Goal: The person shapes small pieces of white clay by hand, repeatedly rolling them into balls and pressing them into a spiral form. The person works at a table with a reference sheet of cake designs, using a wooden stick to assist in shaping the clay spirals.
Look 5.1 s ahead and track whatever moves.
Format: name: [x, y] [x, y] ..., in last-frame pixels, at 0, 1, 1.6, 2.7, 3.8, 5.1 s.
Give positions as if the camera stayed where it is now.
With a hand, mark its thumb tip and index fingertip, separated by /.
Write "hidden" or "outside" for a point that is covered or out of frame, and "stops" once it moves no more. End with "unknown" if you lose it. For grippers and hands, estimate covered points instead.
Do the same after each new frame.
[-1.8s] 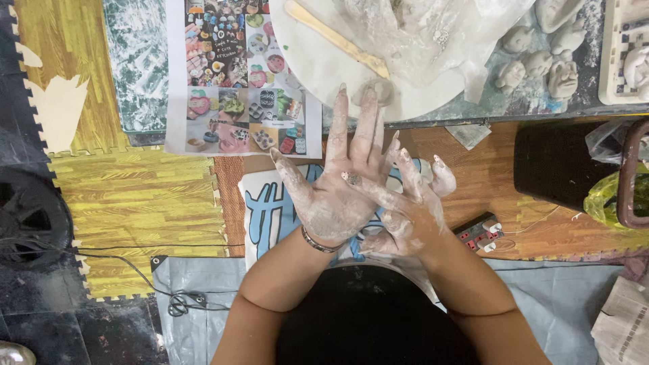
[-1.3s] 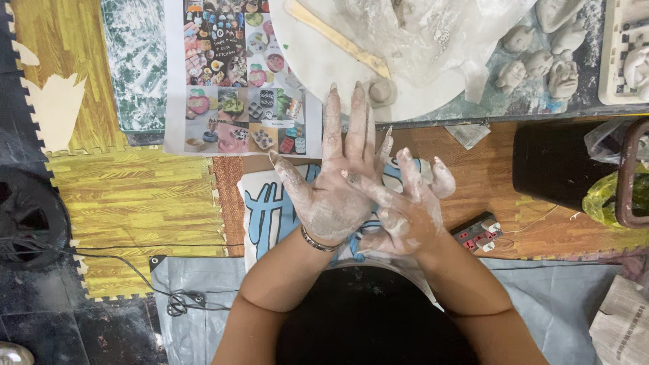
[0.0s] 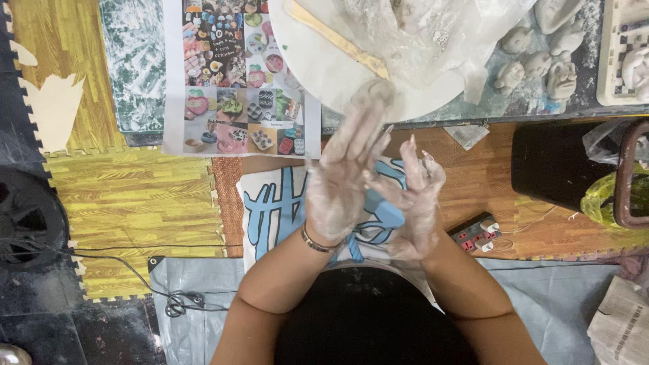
wooden sculpting stick: [338, 40] [338, 40] [338, 40] [338, 40] [407, 40] [386, 111]
left hand: [304, 161]/[357, 108] [385, 195]/[369, 165] [372, 189]/[363, 170] [323, 151]/[328, 150] [358, 169]/[359, 150] [366, 172]/[372, 160]
right hand: [393, 250]/[386, 178] [437, 258]/[450, 154] [428, 260]/[438, 154] [414, 114]/[425, 88] [419, 75]/[408, 69] [374, 149]/[374, 100]

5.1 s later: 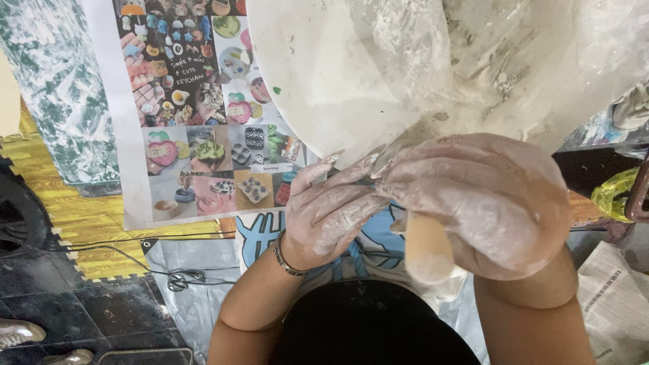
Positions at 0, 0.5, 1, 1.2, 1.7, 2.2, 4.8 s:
wooden sculpting stick: [426, 238] [442, 243] [437, 134] [296, 34] outside stops
left hand: [373, 205]/[382, 196] [373, 204]/[382, 193] [365, 210]/[371, 194] [349, 208]/[345, 195] [343, 209]/[332, 160] [368, 228]/[363, 140] [289, 177]/[292, 150]
right hand: [393, 237]/[402, 178] [412, 224]/[411, 206] [408, 124]/[406, 94] [324, 96]/[326, 13] [367, 254]/[378, 210] [374, 250]/[380, 219] unknown

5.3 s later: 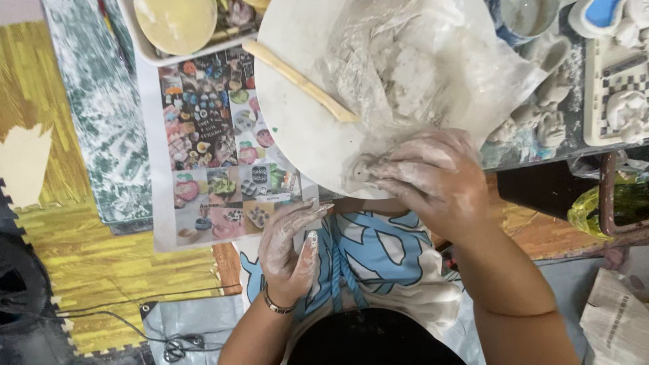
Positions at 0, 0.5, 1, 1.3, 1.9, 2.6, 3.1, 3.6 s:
small white clay ball: [367, 168] [362, 180] hidden hidden hidden [368, 184] [368, 184] hidden
left hand: [315, 234]/[315, 214] [316, 243]/[313, 223] [320, 245]/[318, 223] [322, 245]/[320, 223] [348, 253]/[326, 218] [348, 251]/[327, 219] [347, 250]/[326, 217] [351, 246]/[328, 212]
right hand: [381, 184]/[385, 171] [373, 203]/[374, 181] [370, 210]/[375, 185] [366, 217]/[373, 187] [366, 242]/[398, 194] [370, 248]/[398, 212] [370, 248]/[384, 211] [379, 222]/[399, 189]

